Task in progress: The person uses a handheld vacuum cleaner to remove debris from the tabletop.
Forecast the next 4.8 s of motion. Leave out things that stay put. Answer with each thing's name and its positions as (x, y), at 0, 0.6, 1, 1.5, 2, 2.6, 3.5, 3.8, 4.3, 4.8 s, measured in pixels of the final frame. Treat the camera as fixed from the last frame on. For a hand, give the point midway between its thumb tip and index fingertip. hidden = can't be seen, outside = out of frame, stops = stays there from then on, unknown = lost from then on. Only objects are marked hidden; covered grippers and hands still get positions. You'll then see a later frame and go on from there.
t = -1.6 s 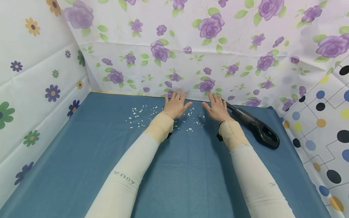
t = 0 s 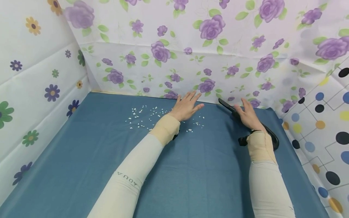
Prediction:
black handheld vacuum cleaner: (237, 113) (237, 113) (237, 113) (237, 113) (237, 113) (251, 125) (246, 125) (246, 124) (245, 120) (240, 117)
right hand: (235, 101) (244, 106) (253, 111) (260, 117) (264, 123) (260, 127) (258, 129) (258, 128) (255, 122) (246, 115)

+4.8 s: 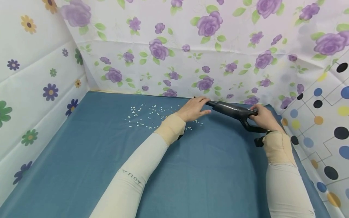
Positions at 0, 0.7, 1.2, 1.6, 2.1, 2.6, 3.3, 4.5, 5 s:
black handheld vacuum cleaner: (233, 111) (225, 111) (223, 111) (222, 110) (222, 110) (219, 112) (216, 111) (211, 111) (211, 111)
left hand: (208, 106) (209, 107) (206, 107) (204, 107) (204, 108) (201, 109) (198, 110) (194, 110) (194, 109)
right hand: (245, 113) (239, 111) (236, 110) (235, 110) (234, 110) (231, 111) (228, 111) (223, 113) (222, 113)

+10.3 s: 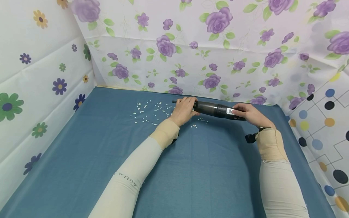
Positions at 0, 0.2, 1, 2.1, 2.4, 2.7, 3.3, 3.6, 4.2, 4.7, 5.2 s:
black handheld vacuum cleaner: (213, 110) (213, 109) (210, 108) (200, 104) (196, 103) (193, 103) (187, 102) (186, 102) (183, 101) (182, 102) (177, 103)
left hand: (196, 108) (196, 108) (194, 106) (184, 103) (181, 102) (178, 102) (173, 102) (172, 101) (169, 101) (168, 101) (164, 103)
right hand: (228, 111) (228, 110) (225, 110) (214, 106) (211, 106) (208, 104) (201, 102) (200, 102) (197, 101) (195, 101) (189, 104)

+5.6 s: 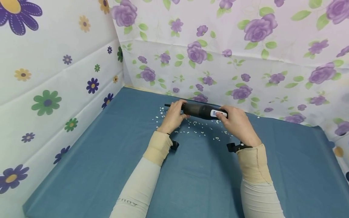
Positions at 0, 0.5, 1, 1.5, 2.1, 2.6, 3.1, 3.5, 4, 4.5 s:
black handheld vacuum cleaner: (200, 111) (199, 111) (198, 111) (195, 110) (193, 110) stops
right hand: (213, 113) (212, 113) (210, 109) (206, 107) (203, 107) stops

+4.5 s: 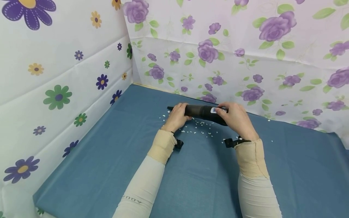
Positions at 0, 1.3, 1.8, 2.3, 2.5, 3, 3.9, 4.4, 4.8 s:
black handheld vacuum cleaner: (201, 112) (204, 113) (205, 114) (206, 114) (207, 115) (207, 116) (204, 116) stops
right hand: (213, 109) (217, 110) stops

